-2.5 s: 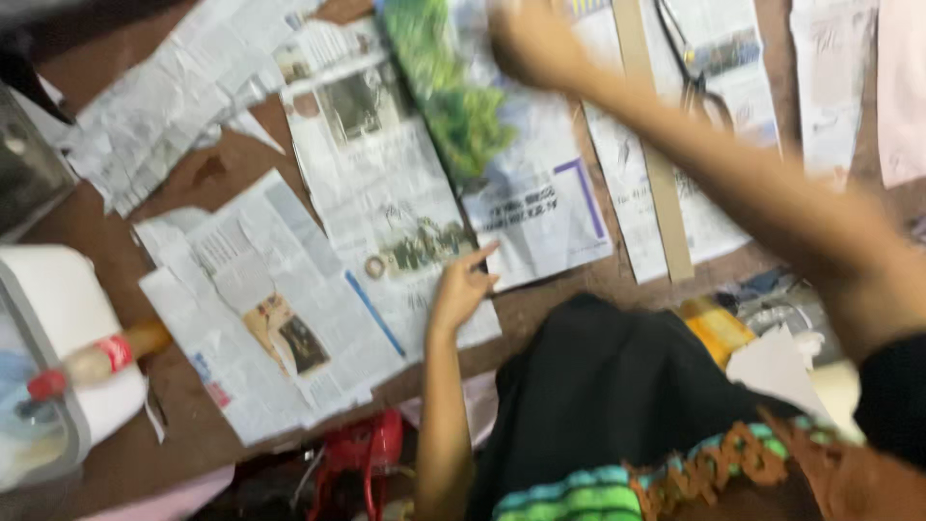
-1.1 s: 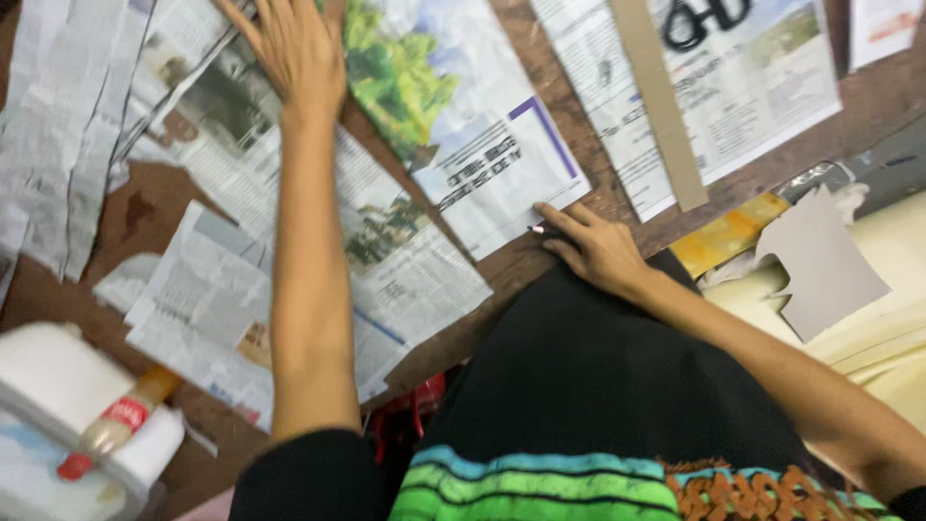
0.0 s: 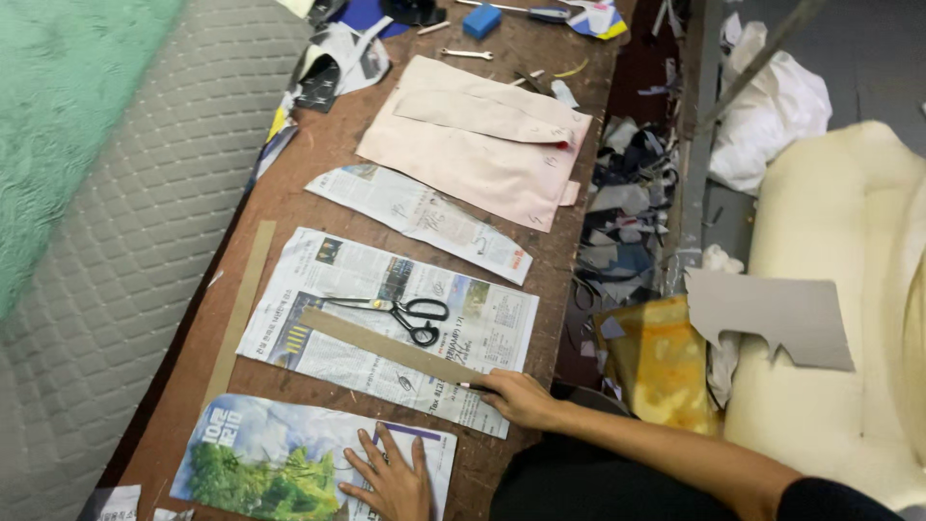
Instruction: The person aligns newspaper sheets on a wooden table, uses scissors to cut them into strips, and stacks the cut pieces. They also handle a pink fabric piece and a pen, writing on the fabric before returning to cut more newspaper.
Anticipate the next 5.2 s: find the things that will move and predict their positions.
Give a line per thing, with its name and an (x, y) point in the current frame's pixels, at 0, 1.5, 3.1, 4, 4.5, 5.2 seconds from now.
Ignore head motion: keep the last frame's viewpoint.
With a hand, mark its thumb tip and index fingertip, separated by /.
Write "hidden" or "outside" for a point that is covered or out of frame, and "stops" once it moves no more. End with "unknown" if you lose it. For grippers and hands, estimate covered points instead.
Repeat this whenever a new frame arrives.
black pen: (476, 386) (427, 354) (457, 479) (493, 475) (522, 368) (540, 166)
left hand: (418, 442)/(379, 426) (409, 510)/(365, 492) unknown
right hand: (483, 399)/(469, 382) (431, 370)/(420, 348) (470, 496)/(441, 470) (504, 485)/(482, 461) (524, 379)/(517, 363) (537, 165)/(535, 170)

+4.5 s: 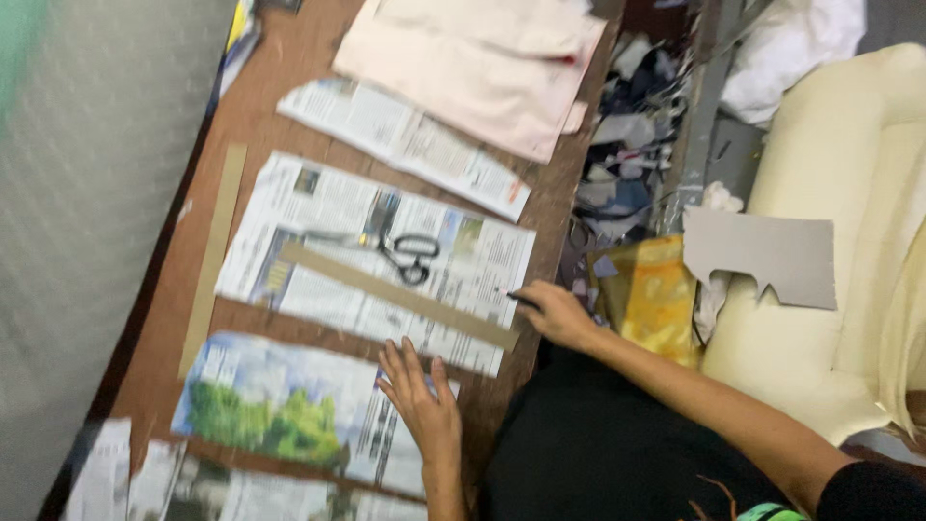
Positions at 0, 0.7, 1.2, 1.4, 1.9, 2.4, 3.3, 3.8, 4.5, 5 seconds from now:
black pen: (519, 298) (547, 74) (553, 15) (538, 14) (498, 12) outside outside outside outside outside
left hand: (437, 363)/(407, 341) (541, 128)/(523, 102) (522, 111)/(489, 92) (521, 102)/(486, 83) (488, 102)/(461, 90) (515, 25)/(485, 34) outside outside outside outside
right hand: (521, 308)/(514, 293) (544, 72)/(542, 79) (548, 25)/(546, 9) (535, 29)/(531, 10) (509, 25)/(496, 4) outside outside outside outside outside

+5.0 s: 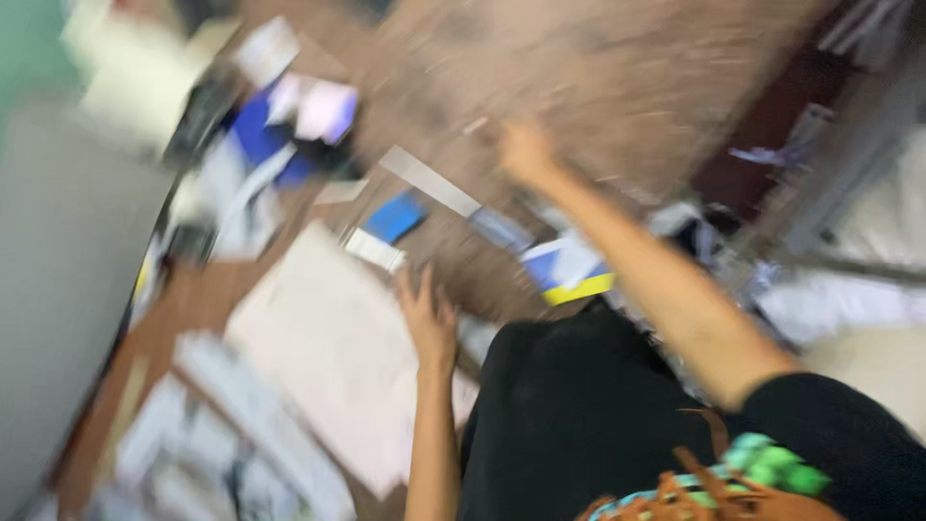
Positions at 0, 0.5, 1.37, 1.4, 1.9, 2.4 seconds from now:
black pen: (480, 127) (444, 230) (393, 376) (394, 372) (396, 363) (398, 362)
narrow pink fabric strip: hidden hidden (415, 475) (413, 481) outside outside
left hand: (440, 294)/(429, 268) (416, 468)/(384, 480) (400, 486)/(382, 503) (396, 494)/(381, 509) outside outside
right hand: (485, 159)/(487, 125) (467, 153)/(446, 127) (418, 391)/(374, 359) (417, 388)/(375, 356) (418, 379)/(377, 347) (417, 377)/(376, 345)

